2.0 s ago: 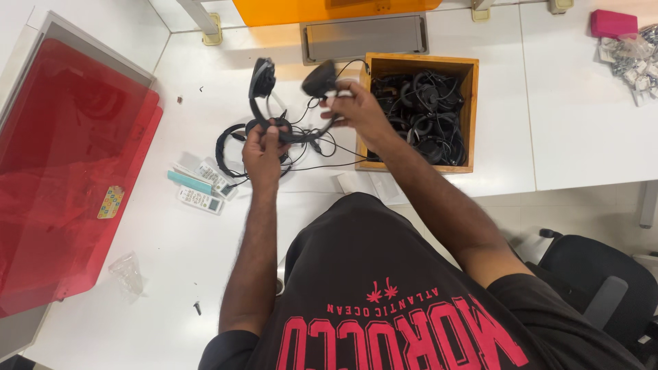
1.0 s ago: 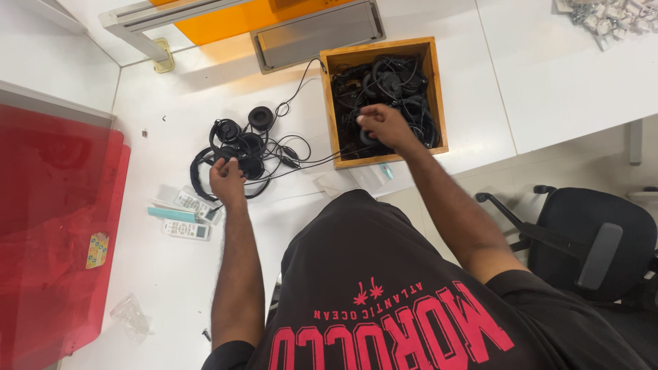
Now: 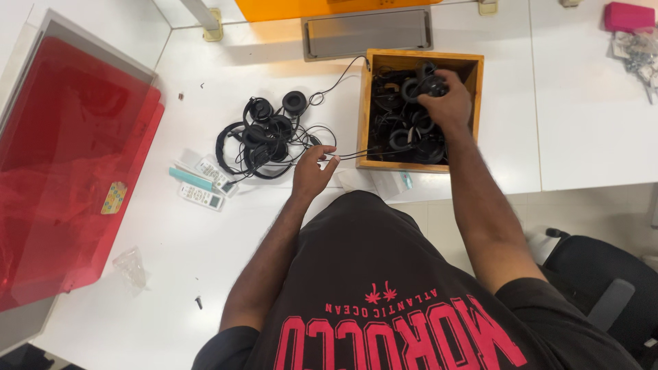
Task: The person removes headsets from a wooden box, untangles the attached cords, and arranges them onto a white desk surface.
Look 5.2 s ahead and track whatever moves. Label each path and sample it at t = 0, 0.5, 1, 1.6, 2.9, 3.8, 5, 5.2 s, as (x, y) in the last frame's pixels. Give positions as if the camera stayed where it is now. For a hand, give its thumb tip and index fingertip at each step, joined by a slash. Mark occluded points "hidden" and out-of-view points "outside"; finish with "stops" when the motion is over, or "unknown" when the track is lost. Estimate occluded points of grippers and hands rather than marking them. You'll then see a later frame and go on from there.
black headset with large ear pads: (425, 85) (421, 50) (323, 28) outside (300, 111) (300, 111) (300, 111) hidden
black headset with labelled band: hidden hidden hidden hidden (419, 126) (429, 116) (319, 99) (289, 107)
left hand: (338, 159)/(334, 150) (334, 150)/(328, 142) (397, 163)/(394, 131) (338, 117)/(351, 116) (282, 140)/(279, 127) (323, 147)/(322, 137) (343, 123)/(311, 81) (314, 118)/(290, 94)
right hand: (421, 99)/(438, 74) (448, 65)/(442, 35) (383, 54)/(367, 3) outside (328, 131)/(328, 112) (417, 146)/(429, 111) (327, 143)/(323, 85) (308, 129)/(313, 88)

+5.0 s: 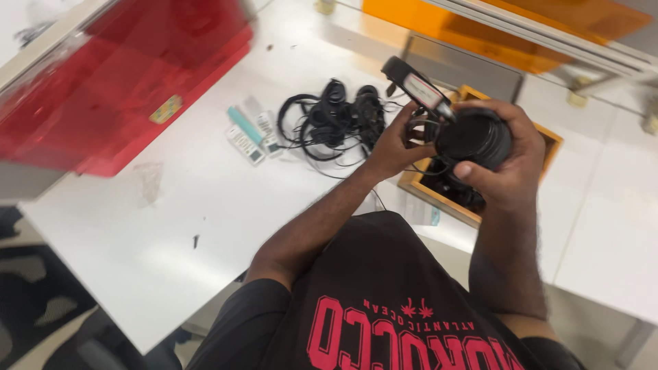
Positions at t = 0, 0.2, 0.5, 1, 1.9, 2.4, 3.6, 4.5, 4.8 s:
black headset with labelled band: (452, 118) (402, 110) (377, 113) (366, 107) (343, 122) (350, 126) (346, 114) stops
small black headset with microphone: hidden hidden hidden hidden hidden hidden (471, 177) (464, 166) (482, 167)
left hand: (438, 149)/(425, 97) (407, 131)/(393, 99) (380, 123)/(358, 95) (346, 107)/(350, 91) (343, 133)/(332, 108) (345, 132)/(331, 107) (350, 154)/(344, 151) (457, 189)/(481, 162) (475, 182)/(493, 152)
right hand: (457, 162)/(476, 109) (414, 139)/(440, 106) (380, 135)/(400, 90) (378, 106)/(378, 90) (358, 156)/(361, 108) (352, 146)/(360, 114) (399, 159)/(399, 148) (485, 236)/(482, 228) (492, 237)/(488, 228)

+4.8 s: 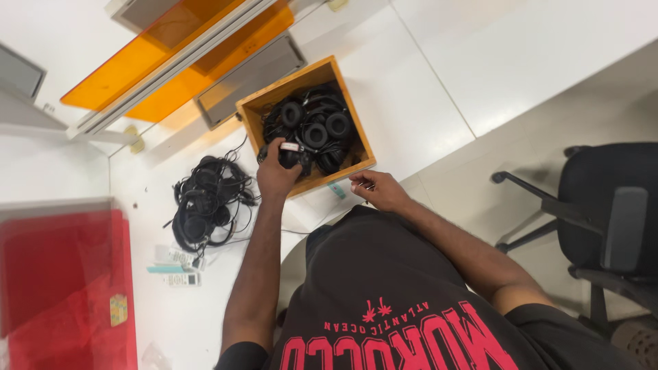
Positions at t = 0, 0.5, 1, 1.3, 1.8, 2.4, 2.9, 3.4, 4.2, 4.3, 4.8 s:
small black headset with microphone: (288, 156) (216, 175) (152, 185) (85, 199) (178, 197) (174, 177) (162, 160) stops
black headset with labelled band and microphone: hidden (342, 126) (342, 126) (342, 126) (336, 122) (311, 110) (255, 102) (116, 190) (173, 189) stops
left hand: (299, 168)/(282, 140) (225, 176)/(189, 164) (139, 192)/(98, 185) (62, 213)/outside (168, 201)/(128, 197) (196, 221)/(166, 213) (216, 207)/(207, 193) (138, 227)/(146, 189) (181, 225)/(183, 218) (182, 233)/(187, 227) (196, 207)/(199, 201)
right hand: (354, 187)/(352, 179) (336, 161)/(334, 150) (313, 149)/(315, 128) (304, 158)/(308, 124) (308, 153)/(320, 125) (299, 131)/(305, 110) (235, 120)/(241, 95) (47, 255)/(36, 201) (223, 190)/(227, 175) (241, 186)/(243, 174) (316, 130)/(318, 108)

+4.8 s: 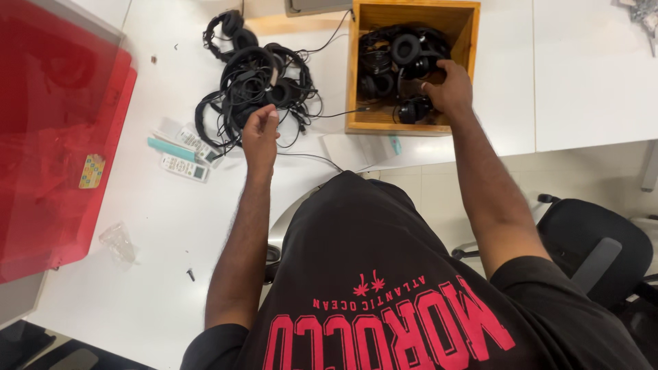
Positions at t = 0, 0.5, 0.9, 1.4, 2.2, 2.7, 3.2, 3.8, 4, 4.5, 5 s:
black headset with wrapped cord: (422, 95) (410, 91) (413, 69) (348, 105) (164, 44) (170, 48) stops
black headset with round ear pads: (405, 48) (405, 48) (405, 48) (405, 48) (405, 48) (394, 46) (387, 40) (265, 48) (220, 56) (212, 70) (212, 70)
left hand: (273, 113)/(274, 108) (304, 124)/(303, 118) (346, 125)/(338, 111) (373, 122)/(330, 87) (213, 66)/(168, 67) (289, 125)/(268, 108) (270, 139)/(257, 129) (262, 130)/(255, 117) (251, 133)/(243, 120) (250, 154)/(237, 142) (280, 193)/(255, 162)
right hand: (424, 87)/(438, 65) (420, 72)/(431, 55) (419, 77)/(430, 67) (365, 122)/(371, 108) (389, 122)/(394, 111) (389, 52)/(412, 19) (399, 35)/(406, 27) (293, 24)/(296, 17) (239, 39)/(247, 32) (262, 115)/(263, 102) (355, 104)/(361, 86)

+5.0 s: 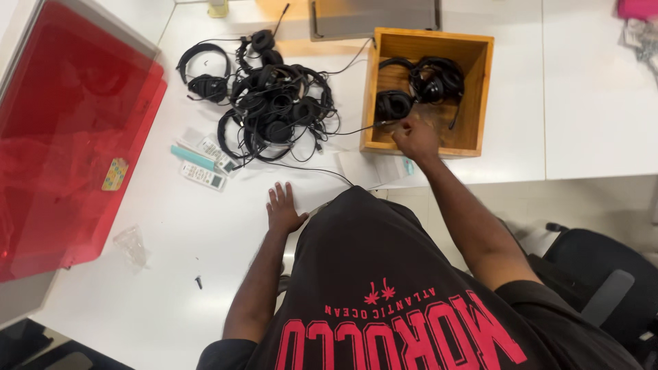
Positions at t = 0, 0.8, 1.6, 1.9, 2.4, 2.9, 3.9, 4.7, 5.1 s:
black headset with silver trim: (394, 95) (387, 99) (413, 78) (353, 99) (273, 102) (236, 96) (255, 103) stops
glossy black headset with microphone: (437, 81) (437, 81) (437, 81) (437, 81) (437, 81) (437, 81) (411, 106) (439, 107) (332, 118)
left hand: (308, 217)/(286, 184) (310, 215)/(285, 189) (332, 168)/(322, 152) (365, 142)/(350, 115) (285, 124)/(284, 116) (242, 102)/(249, 110) (271, 152)/(249, 149) (323, 152)/(307, 132) (326, 132)/(294, 100)
right hand: (394, 134)/(400, 117) (377, 128)/(398, 100) (415, 98)/(415, 77) (357, 139)/(362, 94) (310, 157)/(307, 112) (345, 145)/(346, 129) (407, 134)/(421, 103) (445, 94)/(454, 76) (364, 122)/(347, 94)

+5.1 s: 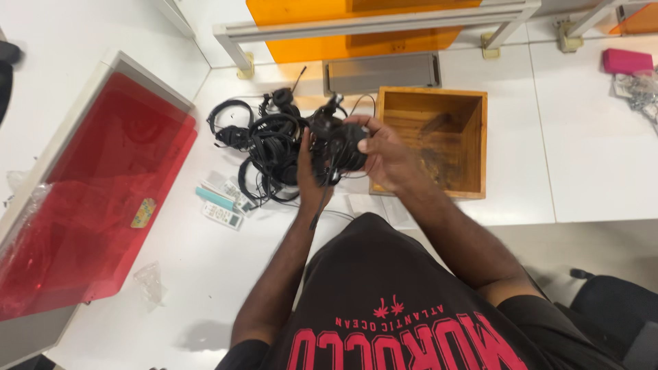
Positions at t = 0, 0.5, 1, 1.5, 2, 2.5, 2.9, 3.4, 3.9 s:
glossy black headset with microphone: (337, 146) (256, 131) (249, 123) (250, 131) stops
wooden box: (430, 142) (430, 142) (430, 142) (430, 142) (435, 121) (434, 84) (429, 76) (432, 88) (432, 88)
flat white and teal package: (382, 211) (382, 211) (382, 211) (382, 211) (382, 211) (382, 211) (382, 211) (369, 209) (380, 222)
left hand: (332, 157)/(305, 131) (221, 136)/(230, 123) (286, 167)/(255, 141) (348, 199)/(336, 173) (374, 213)/(368, 194) (377, 223)/(368, 208) (359, 244)/(349, 231) (318, 213)/(309, 204) (230, 217)/(224, 223)
right hand: (363, 143)/(348, 122) (326, 164)/(321, 160) (357, 172)/(353, 169) (419, 190)/(432, 164) (415, 178)/(417, 168) (416, 140)/(417, 130) (417, 133)/(420, 124) (382, 217)/(374, 184) (389, 211)/(394, 203)

